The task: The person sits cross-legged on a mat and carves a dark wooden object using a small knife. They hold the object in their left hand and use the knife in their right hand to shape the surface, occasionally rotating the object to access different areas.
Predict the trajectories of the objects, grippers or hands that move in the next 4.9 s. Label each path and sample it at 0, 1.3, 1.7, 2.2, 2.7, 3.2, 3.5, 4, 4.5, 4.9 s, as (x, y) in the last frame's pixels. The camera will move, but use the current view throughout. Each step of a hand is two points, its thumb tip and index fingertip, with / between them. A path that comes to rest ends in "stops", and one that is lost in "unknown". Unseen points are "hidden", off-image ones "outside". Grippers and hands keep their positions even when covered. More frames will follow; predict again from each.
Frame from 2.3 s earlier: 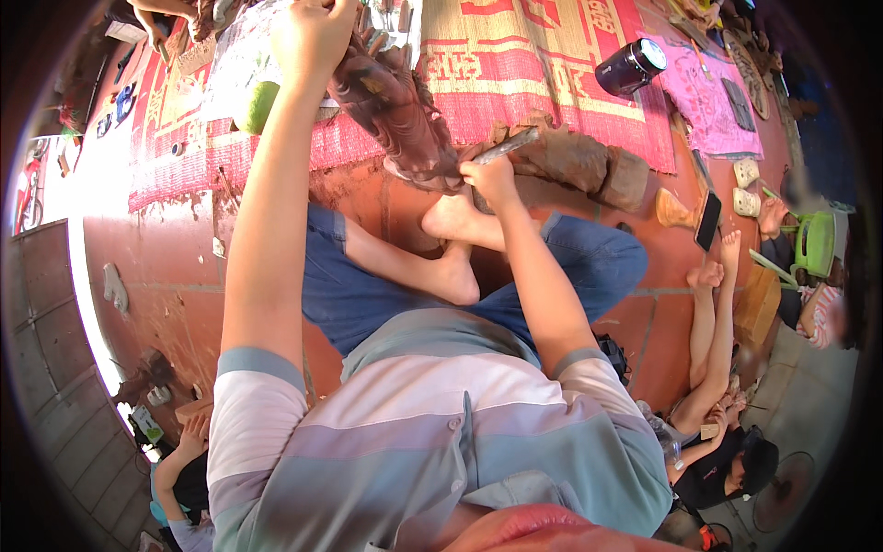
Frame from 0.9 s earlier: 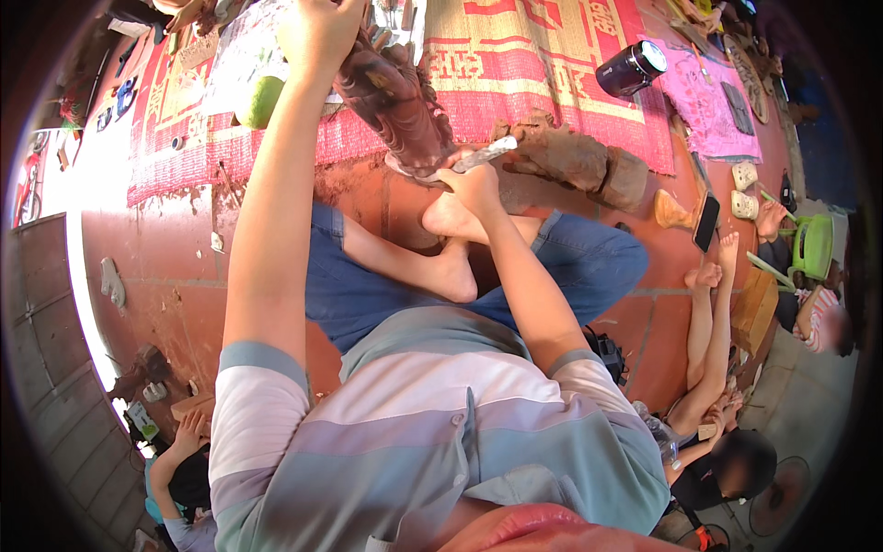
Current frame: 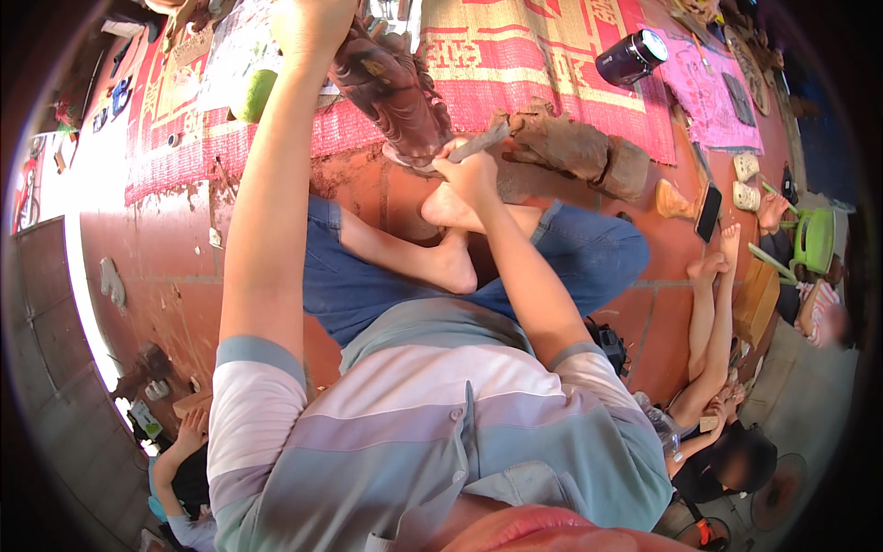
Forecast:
small metal carving knife: (472, 146) (476, 133) (485, 189) (464, 206) (465, 206) (457, 199) (455, 197) (461, 199) (452, 201) (466, 208)
right hand: (444, 162)/(451, 158) (452, 151)/(455, 149) (451, 173)/(462, 171) (434, 177)/(444, 177) (441, 185)/(448, 178) (437, 174)/(444, 176) (435, 176)/(442, 175) (438, 175)/(445, 175) (431, 176)/(438, 177) (445, 185)/(452, 186)

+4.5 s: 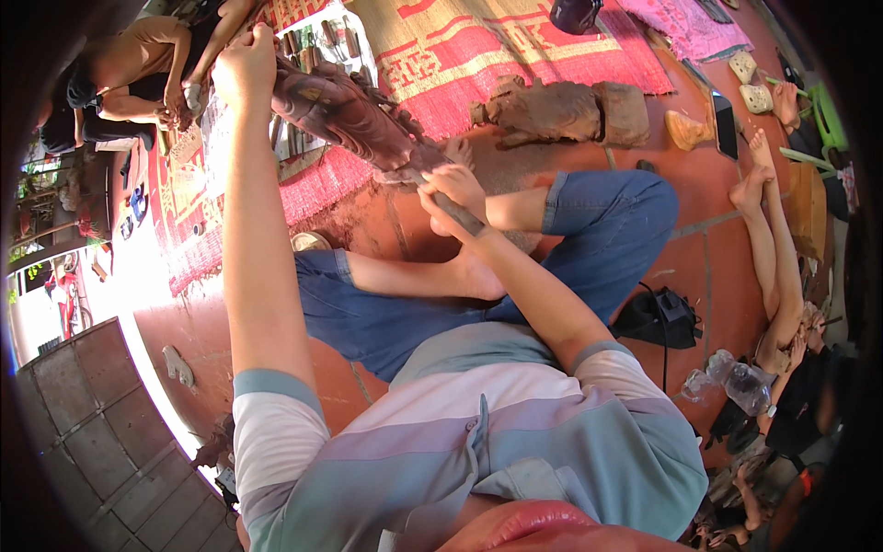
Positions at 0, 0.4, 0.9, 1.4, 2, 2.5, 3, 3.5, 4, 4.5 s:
small metal carving knife: (451, 207) (468, 209) (453, 197) (465, 199) (459, 198) (457, 203) (464, 205) (488, 209) (454, 193) (461, 195)
left hand: (259, 27)/(260, 35) (260, 27)/(261, 34) (271, 27)/(274, 41) (277, 28)/(282, 35) (259, 44)/(265, 55) (250, 39)/(260, 46) (253, 36)/(264, 42) (259, 38)/(269, 49) (251, 38)/(265, 48) (250, 33)/(261, 39)
right hand: (422, 190)/(428, 188) (439, 193)/(445, 192) (427, 185)/(434, 185) (437, 189)/(444, 185) (431, 185)/(439, 182) (429, 189)/(434, 186) (438, 193)/(443, 190) (457, 202)/(465, 196) (429, 177)/(435, 172) (428, 181)/(436, 179)

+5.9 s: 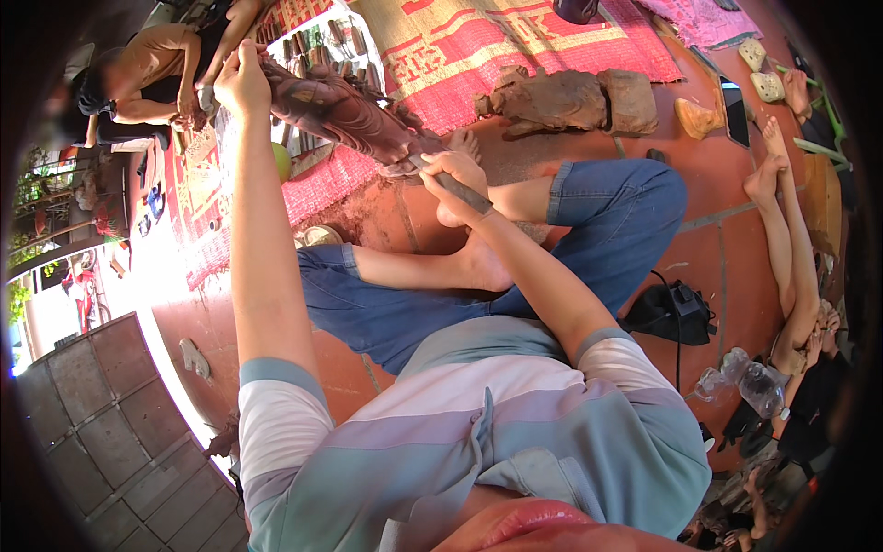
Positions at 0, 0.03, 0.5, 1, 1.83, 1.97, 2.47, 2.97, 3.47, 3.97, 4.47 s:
small metal carving knife: (455, 186) (457, 189) (452, 185) (474, 197) (472, 187) (461, 180) (479, 181) (472, 178) (473, 182) (463, 180) (459, 188)
right hand: (427, 174)/(432, 171) (429, 176)/(434, 173) (428, 175)/(435, 173) (447, 186)/(449, 184) (438, 174)/(443, 171) (433, 171)/(437, 168) (449, 175)/(452, 172) (438, 170)/(442, 167) (442, 172)/(446, 169) (431, 173)/(435, 169) (429, 177)/(432, 174)

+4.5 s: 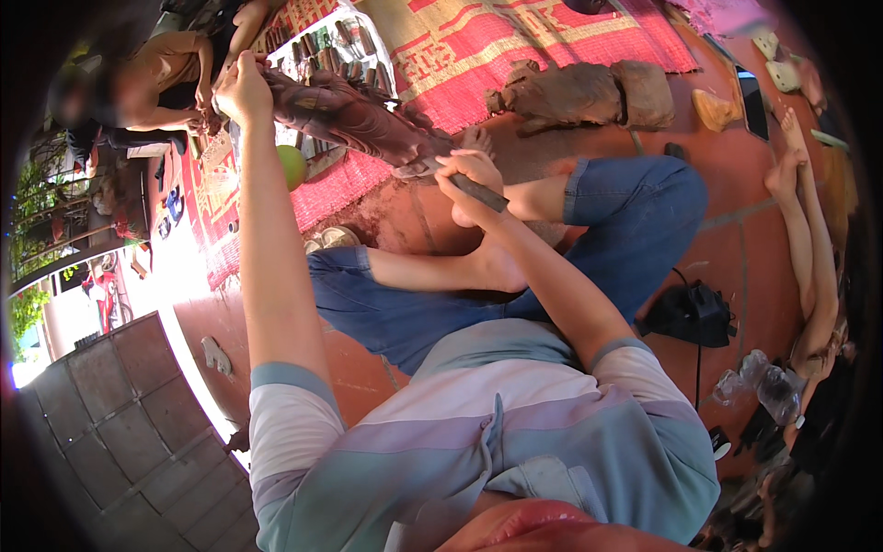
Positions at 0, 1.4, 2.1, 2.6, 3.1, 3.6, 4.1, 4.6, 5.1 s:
small metal carving knife: (472, 188) (502, 187) (490, 164) (507, 171) (486, 158) (490, 142) (493, 139) (487, 141) (499, 137)
right hand: (441, 176)/(444, 173) (465, 175)/(468, 172) (456, 162)/(458, 160) (472, 166)/(474, 163) (456, 155)/(460, 154) (456, 147)/(457, 144) stops

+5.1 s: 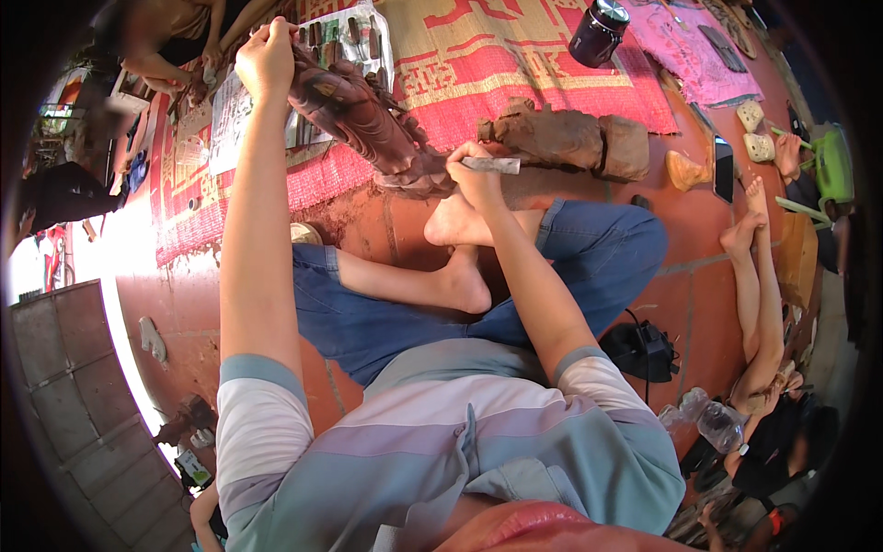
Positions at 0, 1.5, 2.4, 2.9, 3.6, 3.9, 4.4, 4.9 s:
dark wooden statue: (355, 113) (353, 116) (351, 116) (359, 113) (361, 130) (362, 129) (358, 131) (359, 121)
small metal carving knife: (484, 164) (477, 171) (479, 173) (501, 170) (486, 170) (479, 163) (481, 172) (477, 165)

